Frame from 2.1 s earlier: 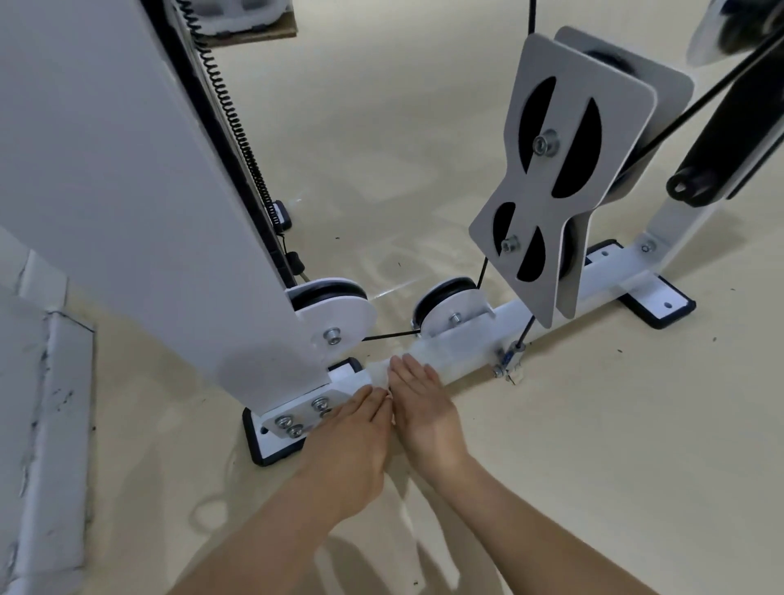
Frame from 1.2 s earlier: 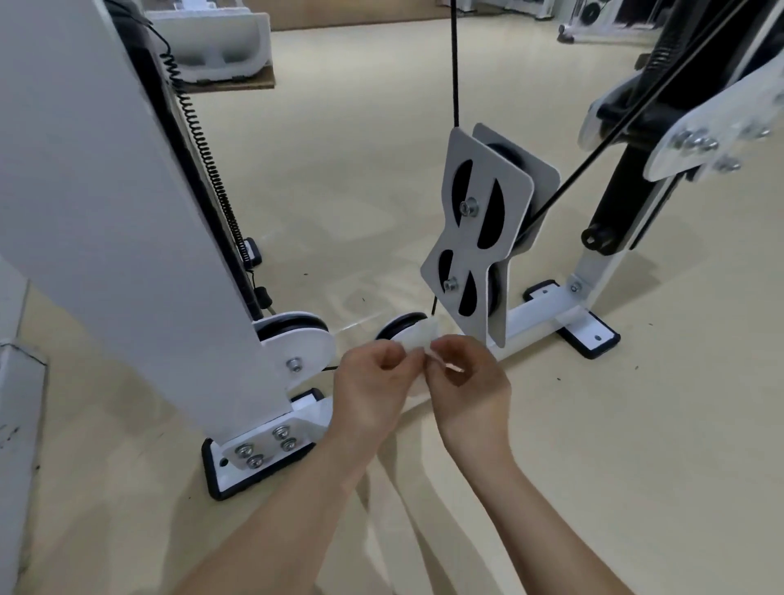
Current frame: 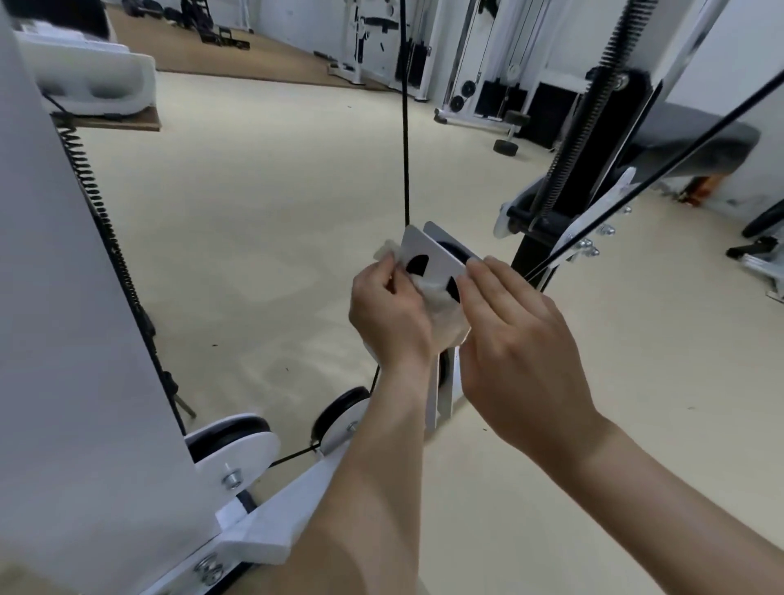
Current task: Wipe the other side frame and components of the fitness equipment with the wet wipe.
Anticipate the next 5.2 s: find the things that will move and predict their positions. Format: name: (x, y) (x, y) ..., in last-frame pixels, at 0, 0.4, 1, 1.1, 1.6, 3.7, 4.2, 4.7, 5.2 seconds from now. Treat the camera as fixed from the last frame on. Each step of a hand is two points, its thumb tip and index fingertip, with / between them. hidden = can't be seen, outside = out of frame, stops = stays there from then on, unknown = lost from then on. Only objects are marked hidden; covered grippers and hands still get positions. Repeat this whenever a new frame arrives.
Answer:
white wet wipe: (435, 307) (454, 289) (436, 366) (446, 351) (435, 382) (420, 329) (452, 253) (432, 232) (407, 226)
left hand: (389, 260)/(396, 251) (465, 311)/(468, 290) (391, 308)/(403, 299) (397, 299)/(400, 283) (397, 335)/(395, 314) (396, 374)/(403, 374) (401, 365)/(400, 356) (442, 319)/(416, 272) (490, 307)/(437, 242)
right hand: (486, 319)/(472, 276) (512, 307)/(487, 262) (512, 330)/(483, 269) (505, 327)/(477, 266) (502, 327)/(473, 266) (433, 365)/(426, 381) (472, 275)/(455, 285) (468, 255)/(458, 259) (420, 236)/(424, 229)

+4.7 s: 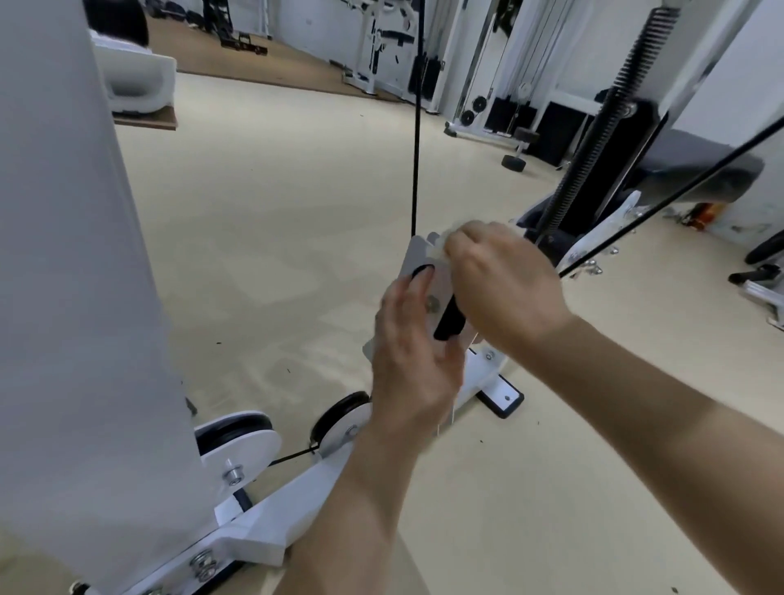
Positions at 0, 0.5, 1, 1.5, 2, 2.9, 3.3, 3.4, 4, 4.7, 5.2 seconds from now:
white wet wipe: (443, 243) (419, 236) (477, 280) (458, 360) (455, 391) (433, 421) (422, 398) (419, 420) hidden hidden (467, 563)
left hand: (449, 328)/(425, 281) (496, 319)/(448, 253) (486, 325)/(442, 270) (399, 363)/(410, 331) (430, 392)/(417, 377) (425, 421)/(428, 411) (430, 406)/(432, 401) (425, 427)/(429, 422) (427, 358)/(435, 348) (424, 254)/(436, 248) (447, 539)/(446, 524)
right hand: (477, 267)/(467, 271) (432, 247)/(436, 240) (529, 326)/(508, 318) (465, 376)/(448, 377) (470, 400)/(463, 396) (441, 430)/(431, 412) (436, 396)/(444, 376) (440, 401)/(444, 388) (445, 443)/(457, 372) (495, 367)/(475, 303) (464, 514)/(445, 468)

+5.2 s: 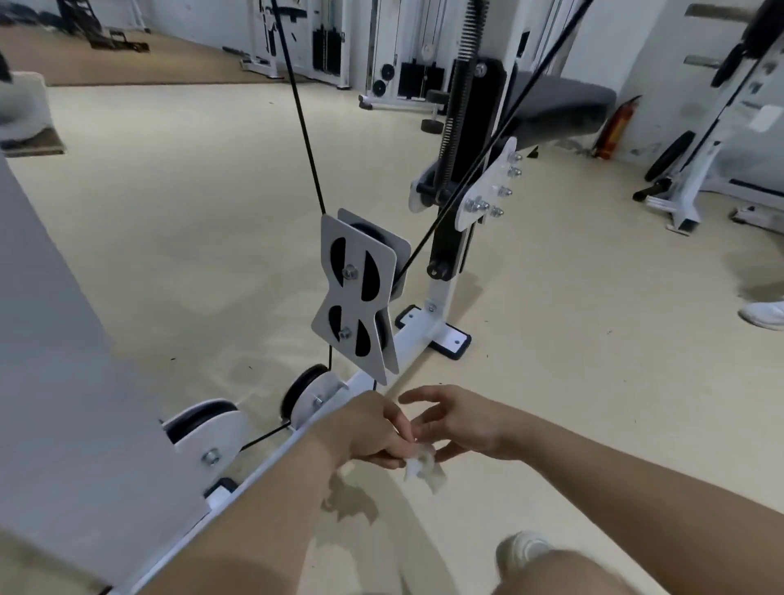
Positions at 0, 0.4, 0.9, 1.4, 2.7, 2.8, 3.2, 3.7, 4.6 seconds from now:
white wet wipe: (425, 467) (443, 434) (437, 377) (378, 365) (429, 346) (430, 344) (383, 397) (388, 401) (290, 489)
left hand: (407, 455)/(404, 444) (425, 439)/(432, 440) (428, 370)/(425, 367) (386, 377)/(375, 354) (410, 401)/(420, 384) (410, 414)/(424, 396) (370, 461)/(389, 432) (361, 471)/(373, 445) outside
right hand: (417, 433)/(397, 403) (446, 419)/(441, 425) (428, 361)/(423, 372) (397, 395)/(377, 378) (426, 354)/(429, 341) (428, 350)/(429, 337) (378, 406)/(376, 406) (392, 402)/(386, 398) (296, 503)/(287, 502)

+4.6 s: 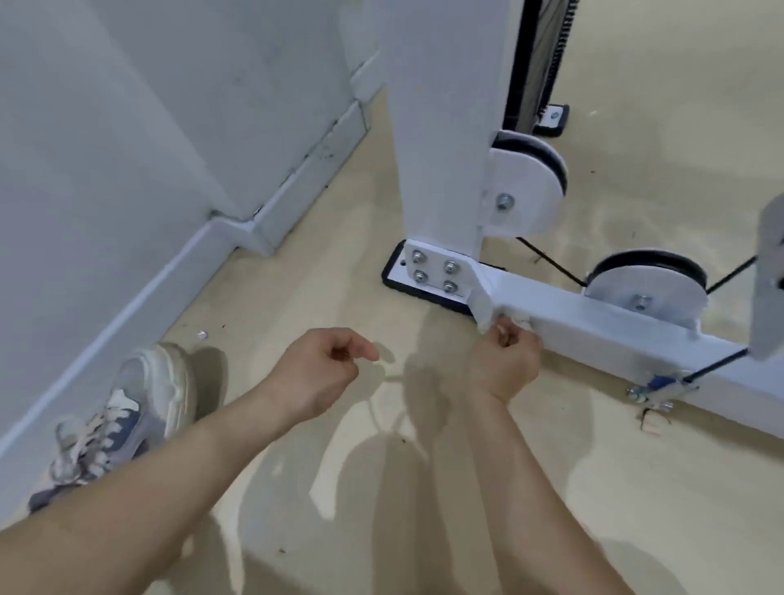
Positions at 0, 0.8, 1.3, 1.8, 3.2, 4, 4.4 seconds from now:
white wet wipe: (512, 320) (209, 245) (30, 108) hidden hidden hidden hidden
left hand: (341, 370)/(378, 363) (179, 237)/(182, 246) (5, 20)/(67, 57) unknown
right hand: (502, 333)/(501, 325) (254, 238)/(237, 242) outside/(45, 76) unknown

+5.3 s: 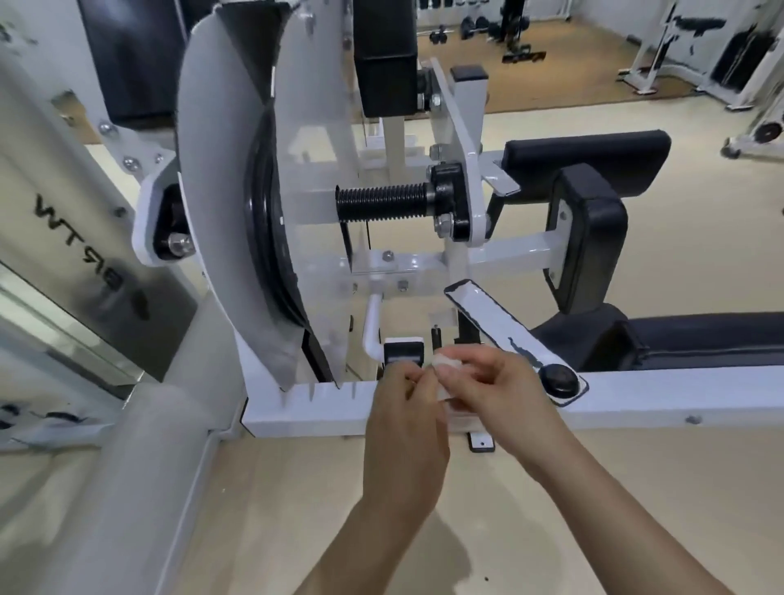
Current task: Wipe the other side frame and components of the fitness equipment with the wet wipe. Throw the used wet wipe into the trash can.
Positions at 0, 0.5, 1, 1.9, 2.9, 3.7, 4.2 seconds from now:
white wet wipe: (443, 372) (367, 344) (366, 294) (487, 390) (708, 571) hidden outside
left hand: (426, 409)/(437, 383) (406, 380)/(406, 348) (405, 372)/(406, 343) (456, 481)/(460, 425) (733, 591)/(721, 575) unknown
right hand: (440, 370)/(434, 356) (367, 335)/(363, 342) (376, 288)/(355, 284) (526, 454)/(495, 418) (694, 527)/(672, 537) unknown

